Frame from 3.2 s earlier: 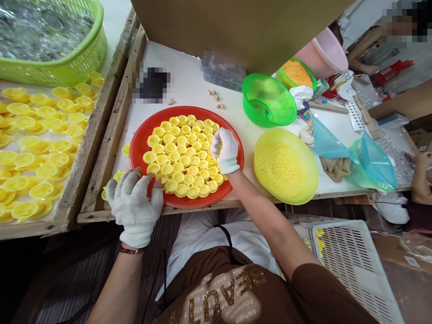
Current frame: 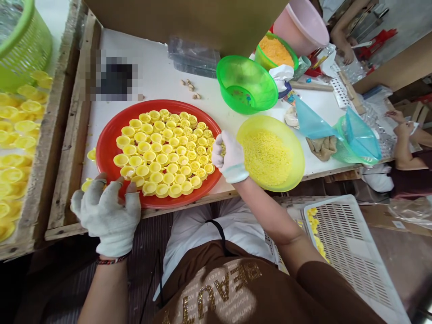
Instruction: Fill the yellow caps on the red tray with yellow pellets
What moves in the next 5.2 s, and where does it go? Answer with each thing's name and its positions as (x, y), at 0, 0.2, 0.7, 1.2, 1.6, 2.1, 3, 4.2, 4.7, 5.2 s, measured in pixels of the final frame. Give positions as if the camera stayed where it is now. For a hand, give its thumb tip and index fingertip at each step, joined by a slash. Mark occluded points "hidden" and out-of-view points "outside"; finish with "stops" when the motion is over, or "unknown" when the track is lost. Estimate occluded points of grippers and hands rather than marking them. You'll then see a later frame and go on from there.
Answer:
handful of yellow pellets: (223, 150) (216, 154) (204, 163) (193, 153) (191, 164) (187, 169) hidden hidden hidden hidden
handful of yellow pellets: hidden hidden hidden hidden hidden hidden hidden (184, 142) (182, 130) (180, 118)
right hand: (221, 125)/(220, 142) (216, 130)/(213, 146) (205, 138)/(202, 155) (192, 132)/(190, 148) (187, 143)/(188, 160) (181, 151)/(181, 164) (253, 143)/(252, 143) (181, 119)/(183, 135) unknown

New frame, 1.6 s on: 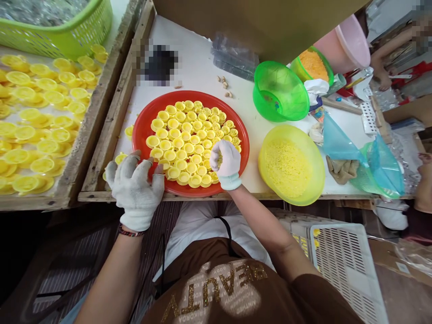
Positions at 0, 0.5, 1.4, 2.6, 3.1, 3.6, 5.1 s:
handful of yellow pellets: hidden hidden hidden (215, 135) (215, 123) (214, 112) (213, 111)
right hand: (221, 137)/(216, 153) (214, 144)/(210, 155) (278, 150)/(276, 150) (219, 113)/(216, 128) unknown

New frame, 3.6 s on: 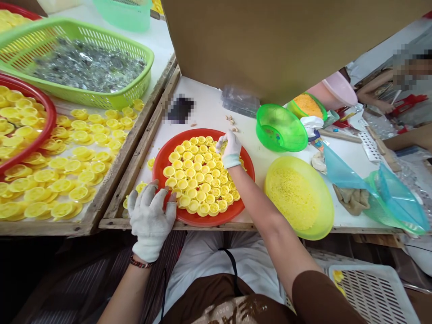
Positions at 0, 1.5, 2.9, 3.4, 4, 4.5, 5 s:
handful of yellow pellets: (224, 146) (224, 145) hidden hidden (304, 184) (269, 169) (237, 154)
left hand: (174, 196)/(171, 192) (175, 195)/(169, 192) outside (178, 164)/(198, 188) (159, 200)/(158, 192) (164, 196)/(161, 194) (163, 196)/(160, 191)

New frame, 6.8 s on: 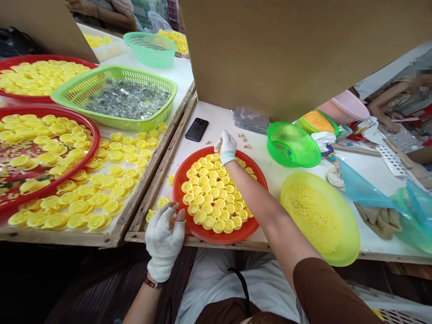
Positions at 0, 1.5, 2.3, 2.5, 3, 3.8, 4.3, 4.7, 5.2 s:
handful of yellow pellets: hidden hidden (265, 165) (225, 158) (214, 153) (203, 148) (211, 150) (214, 151) (206, 156)
right hand: (219, 126)/(220, 139) (292, 203)/(295, 201) (261, 149)/(265, 159) (224, 136)/(224, 150) (212, 131)/(213, 146) (204, 127)/(204, 142) (209, 128)/(211, 143) (212, 131)/(213, 146) (206, 134)/(206, 150)

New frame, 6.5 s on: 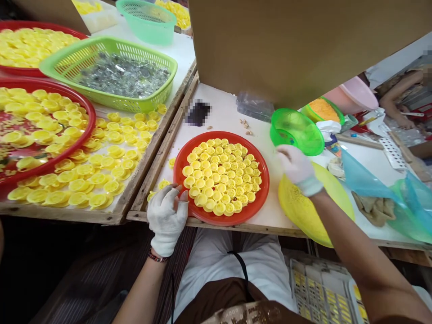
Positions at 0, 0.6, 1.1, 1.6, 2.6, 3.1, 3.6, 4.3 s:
handful of yellow pellets: hidden (313, 196) (246, 161) (225, 152) (209, 148) (197, 142) (197, 149) hidden
right hand: (278, 154)/(274, 152) (308, 177)/(308, 192) (250, 135)/(243, 154) (229, 128)/(224, 144) (209, 124)/(208, 141) (196, 117)/(196, 134) (197, 124)/(197, 141) (255, 145)/(246, 150)

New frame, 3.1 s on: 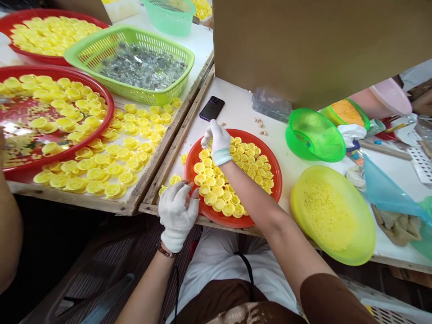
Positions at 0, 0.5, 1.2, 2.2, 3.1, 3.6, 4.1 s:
handful of yellow pellets: hidden hidden hidden (321, 181) (243, 176) (237, 164) (227, 158)
right hand: (212, 111)/(210, 130) (213, 119)/(210, 137) (274, 146)/(262, 151) (317, 165)/(320, 178) (249, 151)/(242, 169) (245, 139)/(236, 158) (234, 132)/(228, 153)

